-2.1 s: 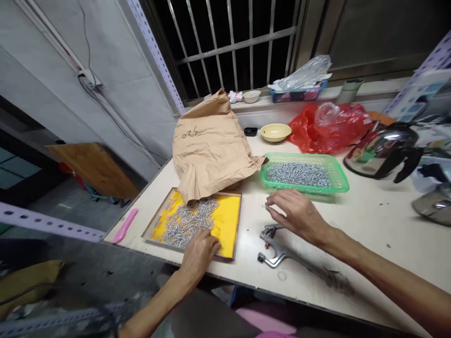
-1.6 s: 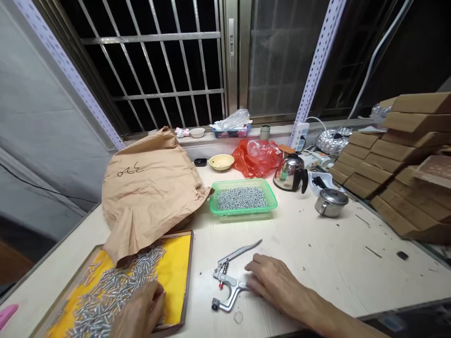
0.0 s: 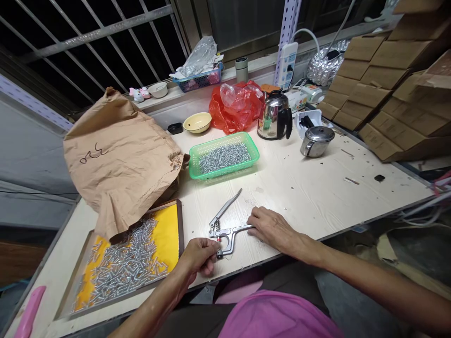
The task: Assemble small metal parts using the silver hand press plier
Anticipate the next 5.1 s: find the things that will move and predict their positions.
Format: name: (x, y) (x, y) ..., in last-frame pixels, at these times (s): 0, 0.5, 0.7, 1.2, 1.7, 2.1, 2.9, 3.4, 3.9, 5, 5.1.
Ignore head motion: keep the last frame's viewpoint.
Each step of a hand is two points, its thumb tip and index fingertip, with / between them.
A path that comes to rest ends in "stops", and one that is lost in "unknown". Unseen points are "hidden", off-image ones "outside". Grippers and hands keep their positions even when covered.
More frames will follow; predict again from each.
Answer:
silver hand press plier: (227, 230) (227, 230) (227, 230) (234, 221) (235, 221) (231, 221) (222, 240) (221, 245) (221, 245) (226, 233) (226, 232)
small metal pin: (218, 245) (219, 245) (220, 247) hidden hidden hidden hidden (201, 203) hidden hidden hidden
left hand: (226, 242)/(219, 252) (227, 242)/(219, 251) (224, 242)/(215, 257) (237, 229)/(237, 214) (239, 223)/(238, 223) (242, 232)/(242, 218) (228, 287)/(235, 276) (162, 275)/(168, 276) (161, 266)/(163, 273) (224, 241)/(214, 252) (224, 241)/(213, 253)
right hand: (253, 228)/(252, 225) (248, 232)/(236, 202) (247, 229)/(241, 207) (246, 224)/(244, 213) (243, 219)/(246, 219) (244, 220)/(245, 212) (218, 249)/(223, 250) (197, 203)/(199, 203) (238, 234)/(235, 231) (252, 234)/(251, 239) (252, 234)/(251, 239)

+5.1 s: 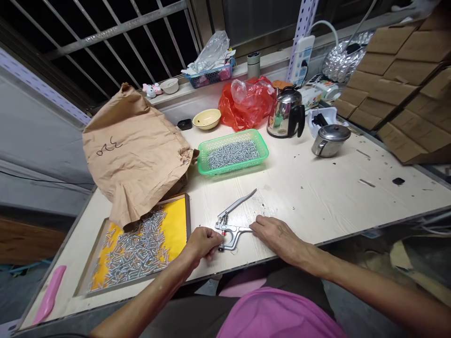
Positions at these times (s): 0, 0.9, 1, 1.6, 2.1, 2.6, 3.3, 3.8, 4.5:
silver hand press plier: (233, 227) (233, 230) (233, 229) (244, 222) (243, 222) (231, 230) (229, 232) (226, 243) (226, 243)
small metal pin: (223, 238) (224, 244) (224, 243) hidden hidden hidden hidden (208, 170) hidden
left hand: (231, 236)/(219, 246) (233, 242)/(219, 252) (233, 242)/(219, 252) (245, 231)/(247, 217) (248, 226)/(247, 226) (255, 247)/(260, 234) (202, 275)/(210, 267) (171, 265)/(171, 270) (165, 245)/(164, 253)
right hand: (258, 230)/(257, 236) (255, 239)/(243, 200) (255, 237)/(244, 202) (253, 231)/(252, 218) (251, 227)/(253, 223) (254, 210)/(255, 211) (220, 254)/(221, 256) (202, 174)/(199, 170) (230, 209)/(226, 209)

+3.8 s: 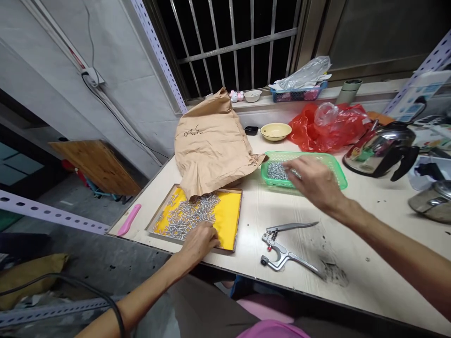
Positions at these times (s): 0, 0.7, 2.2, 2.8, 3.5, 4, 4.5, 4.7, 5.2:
silver hand press plier: (282, 248) (282, 248) (281, 241) (281, 244) (284, 239) (300, 239) (295, 241) (295, 240) (272, 239)
left hand: (219, 240)/(218, 245) (223, 221)/(218, 227) (283, 250)/(266, 251) (287, 258)/(266, 257) (284, 249)/(281, 245) (301, 252)/(307, 230) (308, 243)/(302, 242) (309, 241)/(302, 240) (309, 267)/(312, 246)
right hand: (287, 174)/(283, 170) (300, 217)/(292, 215) (303, 254)/(302, 247) (305, 265)/(299, 225) (305, 256)/(306, 238) (321, 263)/(314, 234) (310, 241)/(314, 243) (309, 239)/(311, 239) (312, 240)/(300, 223)

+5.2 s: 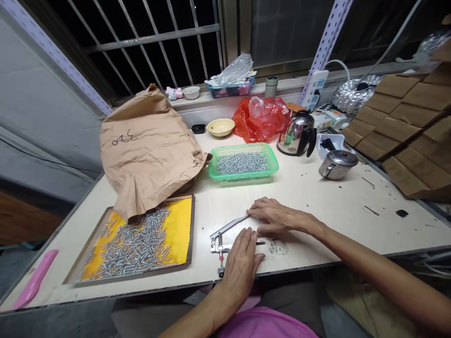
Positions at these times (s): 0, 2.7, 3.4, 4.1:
silver hand press plier: (227, 240) (231, 232) (235, 231) (237, 233)
left hand: (259, 255)/(259, 236) (217, 238)/(211, 248) (238, 243)/(230, 249) (236, 248)/(233, 252)
right hand: (257, 230)/(248, 217) (250, 228)/(249, 232) (255, 228)/(253, 232) (252, 240)/(247, 220)

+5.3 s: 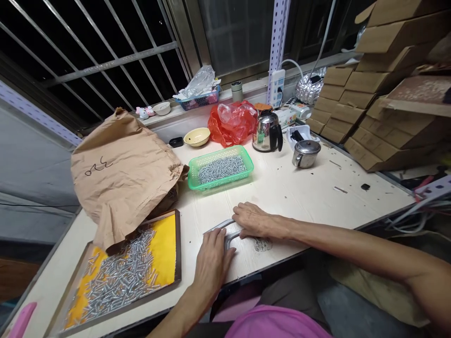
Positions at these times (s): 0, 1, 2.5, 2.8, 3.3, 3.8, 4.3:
silver hand press plier: (227, 232) (219, 242) (216, 249) (222, 247) (223, 244) (225, 247) (224, 242)
small metal pin: hidden hidden hidden (209, 257) (213, 259) (216, 262) (217, 261)
left hand: (231, 246)/(228, 232) (241, 253)/(247, 240) (180, 260)/(182, 269) (211, 252)/(210, 259) (217, 254)/(211, 266) (223, 259)/(217, 267) (217, 254)/(213, 267)
right hand: (241, 236)/(239, 223) (238, 214)/(239, 215) (236, 249)/(236, 244) (245, 247)/(247, 247) (246, 246)/(247, 248) (246, 254)/(229, 214) (242, 242)/(231, 222)

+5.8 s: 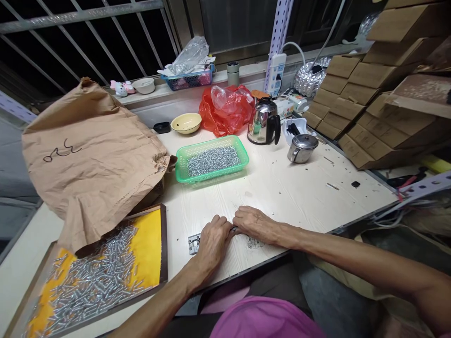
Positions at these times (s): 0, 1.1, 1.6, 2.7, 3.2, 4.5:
silver hand press plier: (227, 232) (203, 252) (192, 276) (211, 254) (217, 249) (218, 251)
small metal pin: hidden hidden hidden (194, 264) (209, 266) (213, 270)
left hand: (234, 230)/(231, 235) (221, 307)/(228, 298) (129, 279)/(134, 286) (195, 261)/(193, 269) (211, 262)/(207, 272) (219, 264)/(209, 280)
right hand: (234, 230)/(240, 230) (201, 282)/(204, 282) (175, 192)/(166, 190) (233, 250)/(231, 252) (237, 241)/(236, 243) (239, 247)/(223, 216)

